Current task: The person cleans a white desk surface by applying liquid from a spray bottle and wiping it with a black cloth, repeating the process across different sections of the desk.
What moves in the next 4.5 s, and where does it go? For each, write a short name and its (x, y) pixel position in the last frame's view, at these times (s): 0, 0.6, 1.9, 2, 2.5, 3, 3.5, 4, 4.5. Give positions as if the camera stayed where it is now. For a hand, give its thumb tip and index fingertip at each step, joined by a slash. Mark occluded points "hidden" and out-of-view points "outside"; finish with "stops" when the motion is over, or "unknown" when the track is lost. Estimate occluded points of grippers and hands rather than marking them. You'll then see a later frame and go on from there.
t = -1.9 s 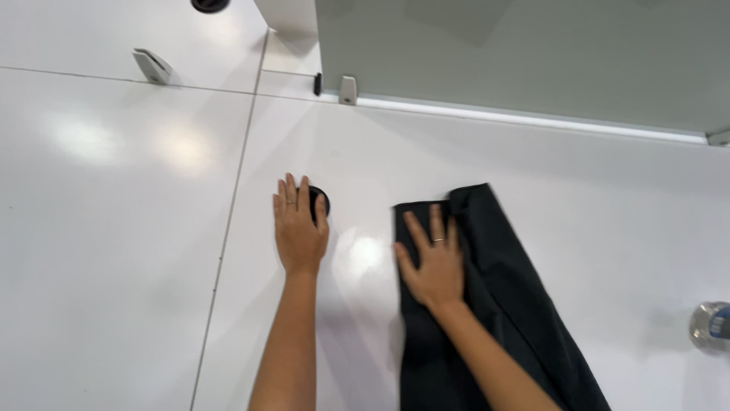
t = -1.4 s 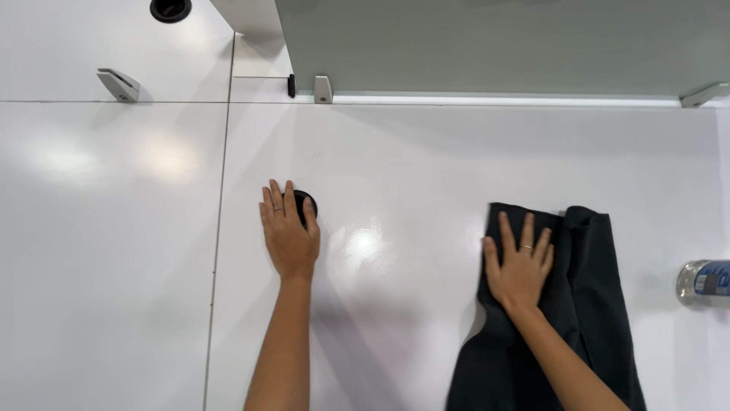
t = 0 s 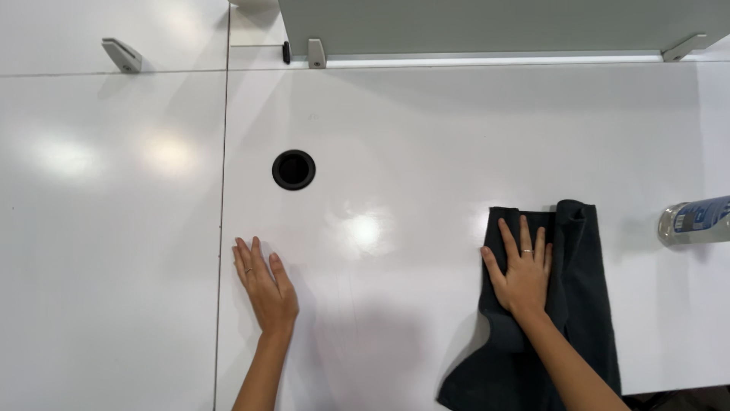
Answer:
black cloth: (545, 314) (543, 324) (501, 371) (544, 366) (473, 347) (399, 351) (371, 338) (316, 341) (390, 346)
left hand: (277, 252)/(259, 234) (275, 250)/(254, 235) (273, 254)/(256, 238) (275, 255)/(257, 238) (272, 257)/(258, 239) (308, 296)/(301, 267) (353, 311)/(334, 281) (295, 318)/(274, 292) (373, 330)/(350, 301)
right hand: (484, 251)/(503, 221) (481, 252)/(501, 221) (418, 368)/(423, 325) (462, 349)/(474, 309) (371, 316)/(392, 274) (346, 328)/(353, 281) (362, 338)/(387, 285) (314, 357)/(341, 300) (398, 371)/(437, 319)

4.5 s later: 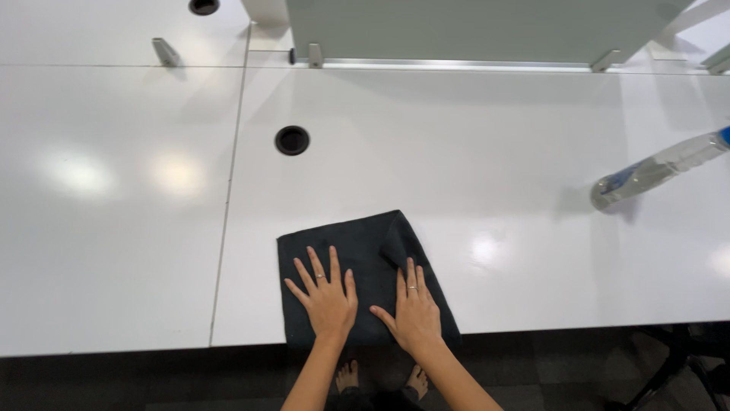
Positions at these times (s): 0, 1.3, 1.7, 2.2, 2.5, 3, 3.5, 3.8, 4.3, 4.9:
black cloth: (363, 288) (420, 253) (405, 198) (399, 150) (395, 135) (373, 136) (336, 138) (355, 155) (370, 177) (366, 172)
left hand: (348, 273)/(330, 248) (404, 207)/(391, 182) (394, 154)/(384, 130) (391, 107)/(383, 86) (391, 96)/(383, 77) (361, 94)/(347, 74) (315, 101)/(294, 82) (337, 117)/(321, 96) (368, 137)/(350, 121) (713, 112)/(687, 86)
right hand: (369, 309)/(404, 268) (421, 237)/(451, 205) (406, 187)/(439, 158) (398, 146)/(428, 113) (397, 139)/(428, 101) (376, 136)/(406, 97) (349, 136)/(354, 101) (385, 154)/(387, 122) (501, 137)/(491, 134) outside

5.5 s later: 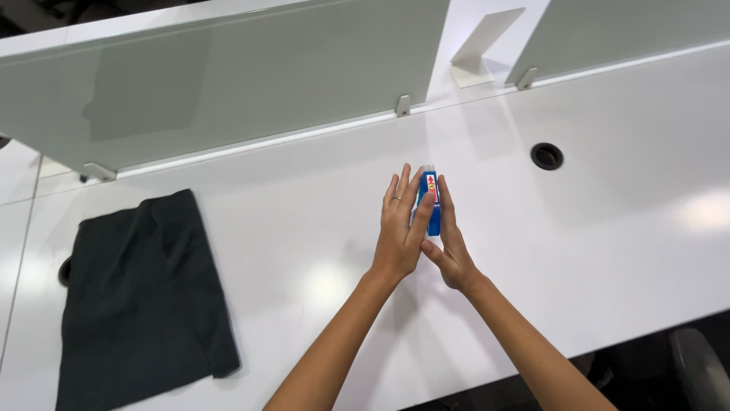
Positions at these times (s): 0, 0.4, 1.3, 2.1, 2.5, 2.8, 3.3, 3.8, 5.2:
clear spray bottle with blue nozzle: (427, 219) (412, 227) (386, 247) (405, 251) (433, 253) (454, 247) (461, 272) (451, 344) outside
left hand: (428, 199)/(422, 171) (387, 219)/(378, 192) (316, 277)/(266, 240) (308, 283)/(281, 217) (308, 283)/(282, 215) (302, 285)/(286, 214) (303, 285)/(281, 220) (324, 285)/(296, 240) (361, 309)/(328, 244)
right hand: (420, 241)/(442, 179) (392, 219)/(400, 184) (345, 237)/(341, 217) (348, 212)/(352, 215) (383, 209)/(381, 205) (412, 201)/(412, 198) (416, 228)/(414, 222) (394, 307)/(397, 305) (455, 366)/(457, 358)

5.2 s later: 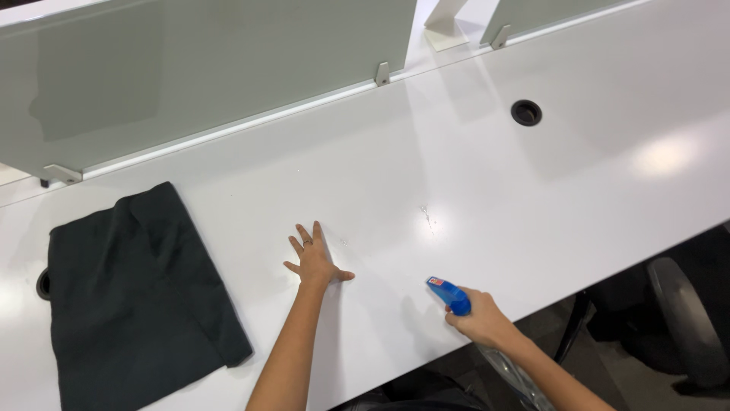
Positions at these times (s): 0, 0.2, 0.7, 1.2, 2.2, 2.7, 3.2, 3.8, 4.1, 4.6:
clear spray bottle with blue nozzle: (496, 352) (505, 357) (580, 329) (606, 273) (591, 201) (625, 170) (673, 138) (672, 134) (672, 134) hidden
left hand: (354, 280)/(313, 223) (356, 279)/(316, 223) (378, 254)/(351, 205) (425, 229)/(388, 194) (446, 206)/(409, 179) (555, 166)/(531, 129) (642, 149)/(673, 95) (621, 159)/(654, 101) (447, 182)/(436, 152) (192, 310)/(156, 317)
right hand: (449, 317)/(449, 310) (462, 315)/(461, 307) (539, 274)/(537, 274) (566, 224)/(560, 224) (551, 161)/(551, 164) (615, 134)/(610, 123) (673, 99)/(683, 91) (678, 112)/outside (588, 158)/(598, 139) (326, 230)/(301, 224)

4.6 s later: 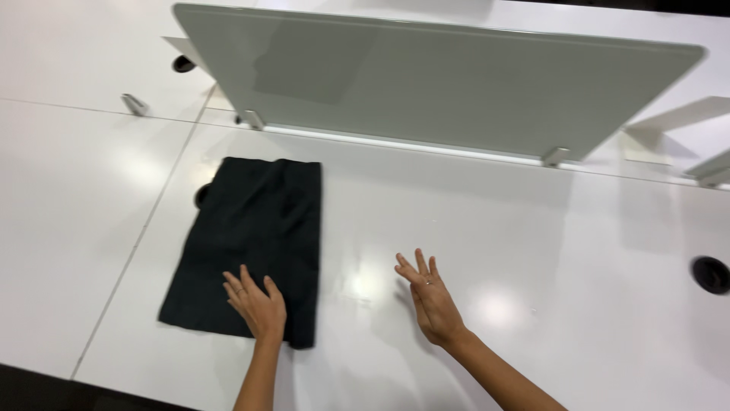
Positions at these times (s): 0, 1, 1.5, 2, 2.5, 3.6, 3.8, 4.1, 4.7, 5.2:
black cloth: (253, 249) (280, 254) (465, 237) (709, 295) (540, 268) (500, 245) (539, 255) (566, 263) (466, 240) (473, 236)
left hand: (268, 277)/(241, 266) (279, 235)/(282, 194) (464, 321)/(471, 267) (611, 393)/(587, 382) (396, 188)/(378, 175) (382, 168)/(371, 161) (383, 167)/(371, 161) (384, 166)/(370, 159) stops
right hand: (417, 284)/(397, 266) (318, 237)/(331, 212) (570, 193)/(554, 189) outside (461, 214)/(471, 200) (414, 184)/(424, 159) (470, 190)/(484, 167) (510, 183)/(530, 167) (377, 180)/(383, 158) (401, 165)/(415, 143)

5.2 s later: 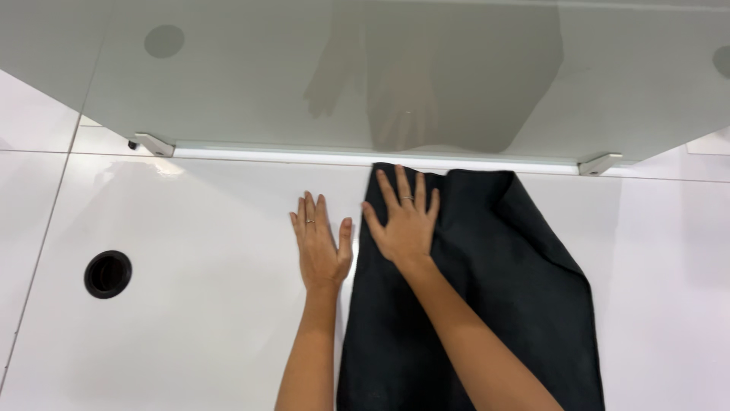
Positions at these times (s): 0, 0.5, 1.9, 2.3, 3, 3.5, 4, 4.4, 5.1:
black cloth: (470, 297) (568, 326) (542, 352) (481, 382) outside outside outside outside outside
left hand: (348, 219)/(319, 198) (337, 220)/(315, 195) (346, 221)/(316, 199) (340, 220)/(317, 200) (350, 344)/(325, 313) (358, 350)/(315, 326) (361, 349)/(317, 324) (368, 361)/(327, 329) outside/(302, 383)
right hand: (367, 207)/(383, 173) (497, 230)/(511, 193) (405, 275)/(422, 235) (330, 340)/(339, 294) (575, 358)/(592, 316) (648, 368)/(674, 332) (608, 392)/(639, 354) outside/(513, 395) (379, 403)/(394, 351)

